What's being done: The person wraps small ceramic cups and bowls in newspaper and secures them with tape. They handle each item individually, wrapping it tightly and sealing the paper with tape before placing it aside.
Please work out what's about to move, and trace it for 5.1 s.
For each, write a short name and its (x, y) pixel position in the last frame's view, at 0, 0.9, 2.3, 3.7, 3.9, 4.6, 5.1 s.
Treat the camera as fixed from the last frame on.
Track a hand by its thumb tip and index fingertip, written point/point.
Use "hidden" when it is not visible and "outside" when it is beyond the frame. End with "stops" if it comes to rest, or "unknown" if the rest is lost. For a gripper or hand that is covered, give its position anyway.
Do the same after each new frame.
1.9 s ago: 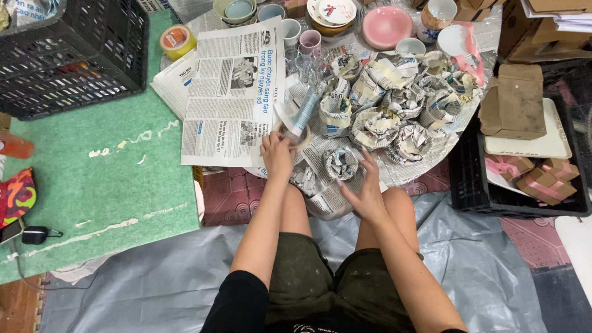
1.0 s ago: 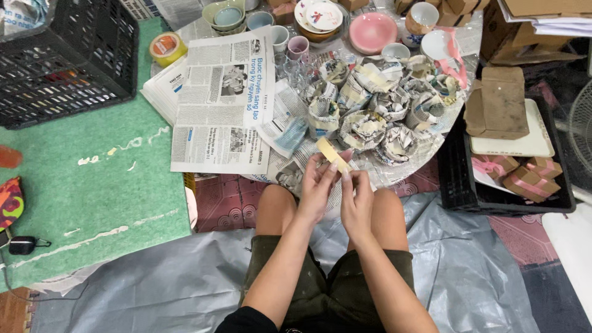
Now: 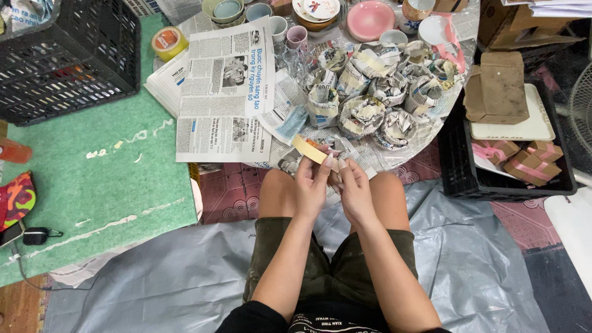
cream masking tape roll: (312, 150) (300, 131) (308, 141) (258, 107) (291, 119) (285, 116) (285, 116)
strip of masking tape: hidden (347, 168) (341, 169) (354, 177) (355, 175) (344, 154) (331, 155)
left hand: (327, 160)/(325, 148) (326, 138)/(304, 111) (331, 154)/(318, 123) (277, 124)/(273, 114) (294, 136)/(280, 116) (323, 154)/(320, 139) (323, 152)/(319, 147)
right hand: (341, 163)/(338, 175) (367, 178)/(367, 194) (347, 172)/(341, 163) (349, 189)/(352, 177) (361, 184)/(361, 172) (347, 159)/(348, 153) (338, 157)/(341, 148)

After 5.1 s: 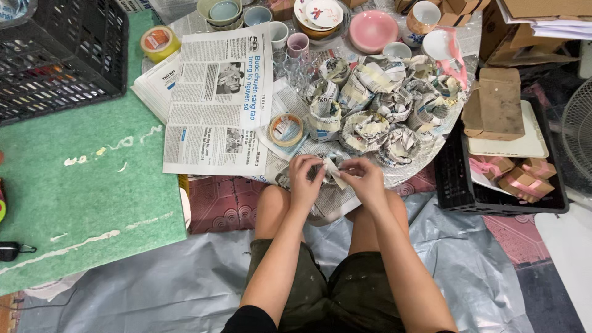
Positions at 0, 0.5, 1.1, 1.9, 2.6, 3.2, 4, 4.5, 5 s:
left hand: (325, 169)/(321, 164) (328, 167)/(321, 166) (329, 164)/(325, 150) (332, 167)/(323, 152) (327, 165)/(322, 152) (327, 163)/(328, 148) (330, 161)/(335, 147) (327, 170)/(323, 158) (318, 171)/(313, 154)
right hand: (341, 175)/(343, 165) (337, 172)/(339, 166) (334, 167)/(349, 155) (340, 162)/(343, 158) (335, 166)/(339, 152) (335, 172)/(343, 155) (339, 161)/(339, 155) (343, 174)/(345, 164) (333, 174)/(339, 158)

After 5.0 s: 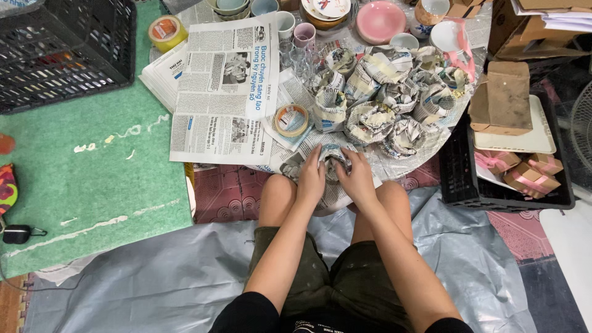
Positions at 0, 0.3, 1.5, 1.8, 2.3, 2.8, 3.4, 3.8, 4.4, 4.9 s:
left hand: (322, 162)/(318, 144) (326, 164)/(319, 144) (316, 160)/(317, 144) (323, 158)/(322, 143) (341, 166)/(334, 142) (345, 166)/(341, 144) (340, 162)/(340, 149) (338, 156)/(338, 148) (338, 161)/(334, 156) (338, 164)/(324, 139)
right hand: (338, 163)/(344, 148) (338, 161)/(343, 149) (332, 163)/(339, 142) (344, 157)/(346, 143) (363, 153)/(345, 154) (351, 162)/(348, 155) (354, 164)/(343, 161) (345, 169)/(341, 162) (345, 170)/(346, 166) (346, 174)/(345, 166)

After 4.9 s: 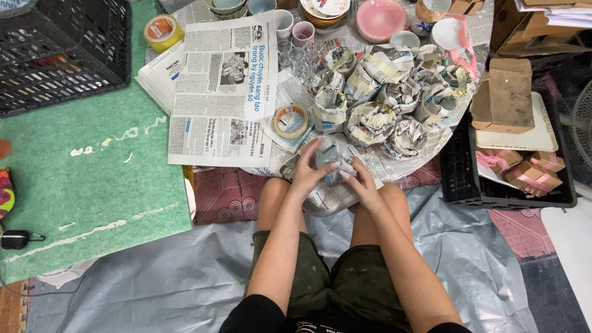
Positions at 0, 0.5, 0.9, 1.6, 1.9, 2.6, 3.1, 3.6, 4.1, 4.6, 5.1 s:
cream masking tape roll: (290, 121) (290, 121) (290, 121) (290, 121) (290, 121) (290, 121) (290, 121) (290, 121) (294, 118) (317, 153) (327, 151)
newspaper-wrapped cup: (332, 162) (344, 162) (345, 162) (349, 162) (349, 164) (345, 159) (346, 161) (339, 146) (338, 155) stops
left hand: (337, 166)/(322, 140) (351, 169)/(342, 146) (352, 174)/(337, 143) (338, 177)/(336, 141) (340, 176)/(336, 144) (344, 175)/(335, 143) (351, 172)/(339, 141) (321, 174)/(321, 143) (299, 132)/(296, 127) (302, 145)/(313, 138) (336, 157)/(332, 143)
right hand: (345, 175)/(344, 166) (357, 167)/(364, 148) (359, 172)/(358, 152) (342, 184)/(360, 147) (339, 184)/(361, 148) (348, 173)/(351, 163) (358, 164)/(358, 164) (339, 165)/(346, 156) (330, 177)/(344, 154) (346, 170)/(360, 155) (351, 157)/(354, 166)

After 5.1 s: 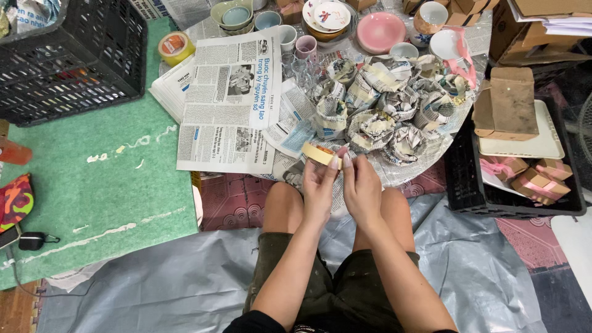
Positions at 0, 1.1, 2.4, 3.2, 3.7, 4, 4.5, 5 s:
cream masking tape roll: (323, 154) (325, 156) (315, 150) (305, 147) (278, 140) (307, 148) (298, 155) (299, 155)
strip of masking tape: hidden (345, 168) (345, 178) (339, 172) (318, 167) (338, 177) (331, 183) (332, 172)
left hand: (334, 161)/(330, 148) (328, 155)/(317, 133) (343, 168)/(335, 135) (328, 154)/(303, 122) (313, 146)/(297, 118) (338, 163)/(331, 131) (328, 168)/(322, 134) (328, 161)/(309, 129)
right hand: (348, 161)/(352, 170) (361, 166)/(355, 176) (347, 176)/(338, 169) (353, 180)/(348, 175) (368, 188)/(364, 185) (352, 171)/(352, 154) (337, 184)/(333, 174) (333, 176)/(333, 172)

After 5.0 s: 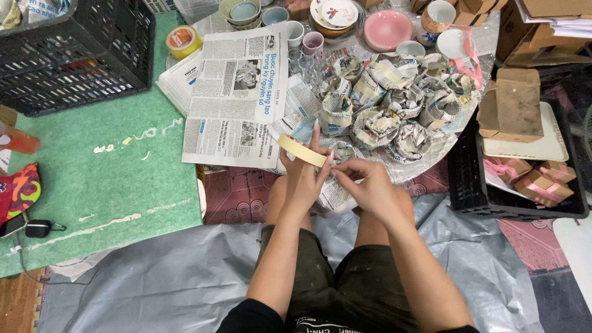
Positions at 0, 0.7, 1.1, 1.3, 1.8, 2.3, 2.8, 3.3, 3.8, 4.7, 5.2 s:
cream masking tape roll: (303, 151) (236, 122) (291, 122) stops
newspaper-wrapped cup: (342, 154) (342, 154) (342, 154) (342, 154) (337, 161) (333, 167) (340, 174) (347, 174) (345, 174) stops
strip of masking tape: (334, 170) (366, 185) (385, 175) (375, 176) (357, 171) (363, 188) (351, 171) (359, 176) (358, 164) (343, 170) (351, 169)
left hand: (331, 159)/(313, 127) (257, 128)/(244, 112) (291, 135)/(290, 116) (312, 163)/(320, 137) (330, 177)/(330, 146) (322, 169)/(320, 150) (332, 175)/(333, 158) (349, 184)/(339, 158) (342, 178)/(341, 158) (341, 179)/(336, 160) (347, 182)/(341, 159)
right hand: (335, 174)/(335, 170) (363, 192)/(361, 183) (384, 183)/(390, 168) (378, 181)/(381, 168) (362, 177)/(360, 164) (370, 190)/(367, 177) (348, 183)/(356, 161) (371, 178)/(370, 164) (359, 177)/(367, 153) (343, 185)/(350, 154) (362, 171)/(359, 157)

